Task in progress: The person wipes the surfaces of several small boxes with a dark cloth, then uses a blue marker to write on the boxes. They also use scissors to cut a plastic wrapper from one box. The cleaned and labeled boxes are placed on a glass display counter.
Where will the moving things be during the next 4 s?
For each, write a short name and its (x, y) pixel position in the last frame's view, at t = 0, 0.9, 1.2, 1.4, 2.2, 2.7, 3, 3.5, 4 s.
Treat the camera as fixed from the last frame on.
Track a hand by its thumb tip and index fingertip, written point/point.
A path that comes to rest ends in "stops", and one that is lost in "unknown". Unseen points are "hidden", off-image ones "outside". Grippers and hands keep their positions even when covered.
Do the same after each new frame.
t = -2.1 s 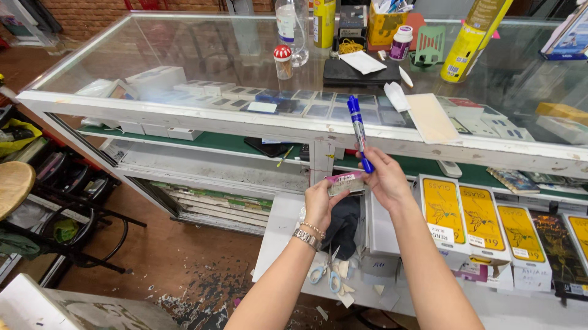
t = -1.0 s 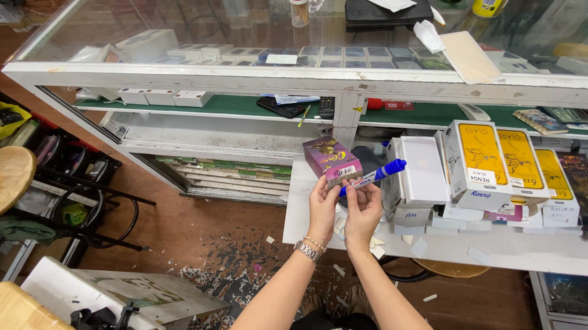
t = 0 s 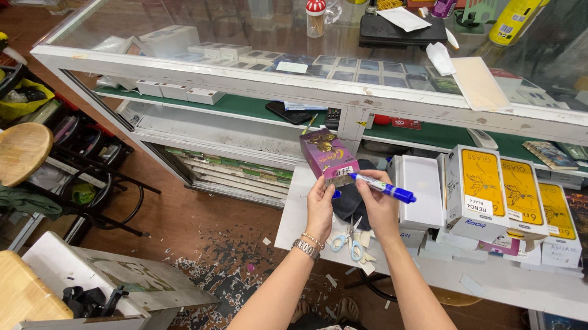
purple screen protector box: (328, 156) (329, 154) (326, 154) (322, 155) (321, 157) (321, 169) (319, 188) (315, 192) (315, 192)
blue marker: (382, 187) (372, 186) (369, 185) (373, 185) (375, 179) (384, 185) (373, 197) (352, 197) (344, 195)
small blue marker cap: (336, 194) (334, 195) (332, 194) (331, 194) (328, 194) (325, 200) (322, 223) (314, 210) (319, 196)
left hand: (334, 185)/(334, 172) (333, 185)/(334, 172) (331, 185)/(332, 172) (329, 186)/(329, 172) (325, 185)/(327, 172) (324, 191)/(325, 178) (322, 213)/(323, 201) (310, 199)/(307, 196) (316, 186)/(316, 185)
right hand: (359, 183)/(362, 175) (350, 178)/(354, 174) (347, 176)/(351, 174) (351, 175)/(355, 173) (352, 172)/(355, 172) (371, 172)/(371, 162) (359, 188)/(359, 178) (340, 195)/(342, 199) (345, 193)/(334, 192)

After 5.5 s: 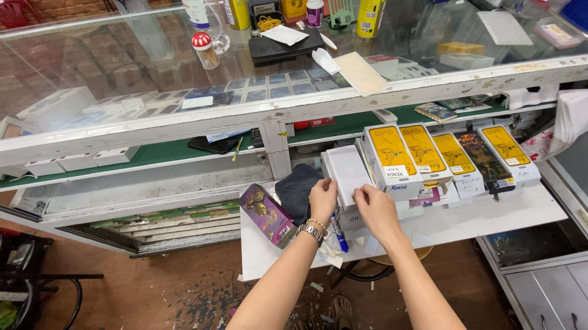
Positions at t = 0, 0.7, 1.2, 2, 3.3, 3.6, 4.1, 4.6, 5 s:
purple screen protector box: (267, 215) (267, 215) (267, 215) (267, 215) (270, 210) (269, 207) (266, 203) (279, 200) (274, 204)
stack of white screen protector packets: (348, 174) (349, 169) (349, 169) (331, 168) (303, 192) (310, 194) (296, 207) (308, 221) (311, 220)
left hand: (334, 181)/(330, 180) (340, 175)/(331, 178) (341, 173)/(333, 176) (317, 167)/(329, 168) (275, 236)/(268, 206) (286, 239)/(283, 215) (254, 193)/(254, 194) (269, 201)/(270, 202) (271, 206)/(271, 206)
right hand: (360, 196)/(361, 200) (352, 191)/(353, 178) (350, 191)/(352, 178) (348, 165)/(343, 160) (313, 190)/(312, 187) (319, 190)/(316, 189) (299, 210)/(308, 187) (307, 221)/(311, 203) (309, 218)/(311, 203)

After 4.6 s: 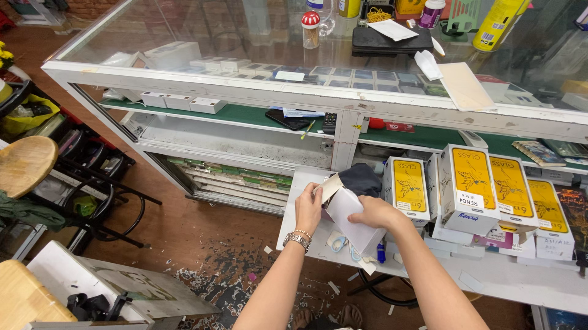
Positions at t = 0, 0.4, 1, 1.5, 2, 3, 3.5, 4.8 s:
purple screen protector box: (329, 191) (324, 193) (308, 183) (315, 180) (308, 181) (391, 170) (408, 183) (432, 191)
stack of white screen protector packets: (354, 219) (356, 219) (332, 206) (329, 191) (318, 191) hidden hidden hidden
left hand: (320, 188)/(320, 190) (320, 193)/(319, 194) (305, 178)/(305, 182) (302, 171)/(315, 172) (297, 175)/(311, 177) (390, 173)/(370, 156) (398, 170)/(387, 165) (309, 172)/(302, 169)
right hand: (350, 220)/(358, 204) (351, 217)/(357, 205) (334, 190)/(338, 180) (337, 182)/(339, 168) (346, 180)/(348, 170) (400, 217)/(402, 205) (417, 213)/(411, 210) (331, 177)/(338, 175)

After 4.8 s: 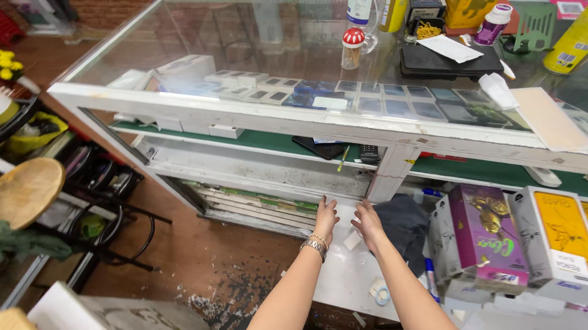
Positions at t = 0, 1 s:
left hand: (335, 197)/(326, 191) (361, 154)/(363, 149)
right hand: (358, 201)/(364, 198) (395, 160)/(386, 150)

